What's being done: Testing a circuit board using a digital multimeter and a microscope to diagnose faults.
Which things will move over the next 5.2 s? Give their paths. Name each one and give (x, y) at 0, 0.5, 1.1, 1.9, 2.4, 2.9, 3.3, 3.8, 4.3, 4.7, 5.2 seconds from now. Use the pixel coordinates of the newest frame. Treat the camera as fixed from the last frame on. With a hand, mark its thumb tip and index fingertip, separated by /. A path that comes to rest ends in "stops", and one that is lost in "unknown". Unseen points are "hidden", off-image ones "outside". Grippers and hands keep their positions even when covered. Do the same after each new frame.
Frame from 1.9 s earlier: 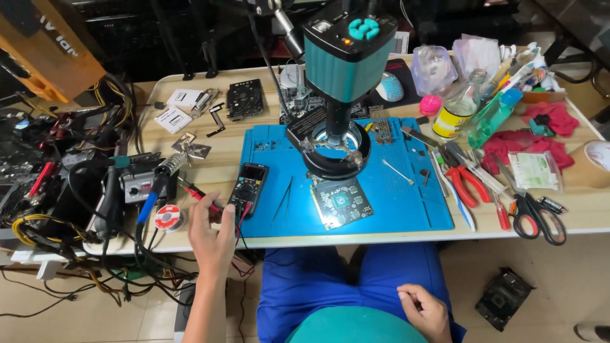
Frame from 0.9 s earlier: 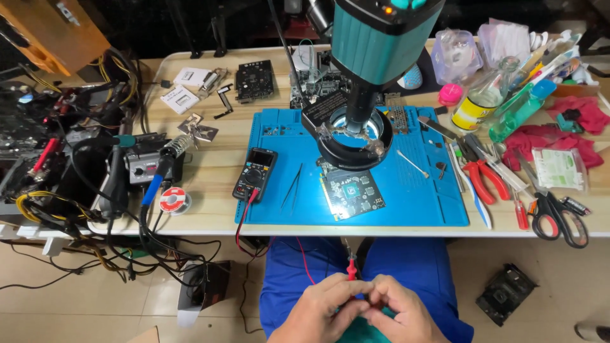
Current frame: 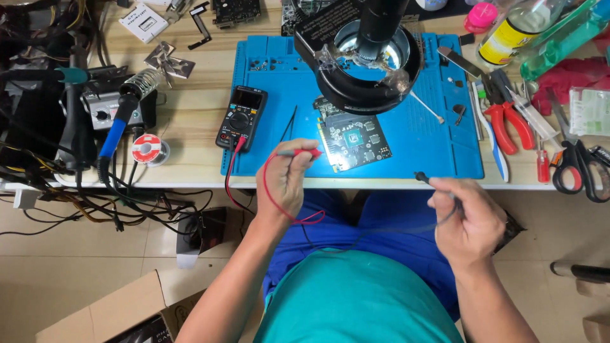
red test probe: (301, 153) (317, 136) (316, 136) stops
black test probe: (438, 186) (412, 157) (379, 129) (378, 121) stops
left hand: (305, 151)/(316, 146) (333, 138)/(327, 130) (329, 137)/(323, 130) (331, 143)/(330, 132) stops
right hand: (440, 197)/(433, 182) (391, 150)/(389, 146) (360, 132)/(358, 125) (353, 127)/(359, 132) (354, 127)/(360, 133) (354, 125)/(360, 134) (354, 121)/(360, 134) (353, 122)/(358, 132) stops

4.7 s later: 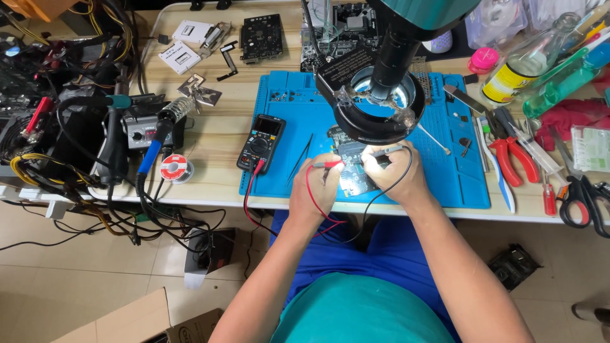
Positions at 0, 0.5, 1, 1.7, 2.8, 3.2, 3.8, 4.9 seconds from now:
black digital multimeter: (261, 143) (261, 143) (261, 143) (261, 143) (262, 140) (293, 195) (311, 198) (319, 210)
red test probe: (328, 165) (328, 164) (329, 164) (329, 164) (387, 215) (364, 253) (355, 238) (350, 251)
black test probe: (386, 152) (386, 151) (386, 151) (387, 151) (377, 215) (359, 211) (363, 218) (361, 220)
left hand: (342, 167)/(341, 159) (342, 167)/(341, 159) (342, 167)/(341, 158) (341, 168)/(342, 160) (276, 152)/(247, 128) (293, 199)/(303, 179) (301, 214)/(301, 176) (309, 221)/(300, 189)
right hand: (363, 152)/(367, 158) (362, 152)/(366, 157) (363, 152)/(368, 158) (362, 151)/(367, 159) (359, 195)/(351, 194) (331, 222)/(324, 218) (330, 216)/(332, 207) (332, 216)/(332, 218)

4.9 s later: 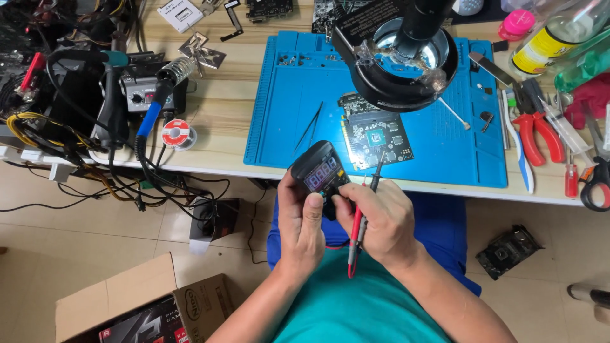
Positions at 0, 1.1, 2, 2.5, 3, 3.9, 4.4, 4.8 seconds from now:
black digital multimeter: (326, 185) (277, 86) (281, 77) stops
red test probe: (356, 229) (371, 218) (371, 215) (376, 216) (386, 236) (360, 230) (326, 137) (327, 127)
black test probe: (370, 197) (377, 190) (377, 188) (381, 187) (378, 233) (366, 220) (420, 149) (401, 122)
left hand: (315, 196)/(306, 163) (282, 72)/(275, 66) (278, 75)/(281, 64) (281, 78)/(252, 59) (334, 209)/(366, 189) (354, 218)/(356, 197) (348, 138)/(345, 128) (345, 127)/(344, 122)
right hand: (339, 192)/(339, 194) (351, 195)/(342, 189) (350, 196)/(342, 188) (356, 193)/(346, 185) (353, 213)/(338, 214) (351, 233)/(356, 178) (400, 145)/(395, 132) (380, 118)/(385, 123)

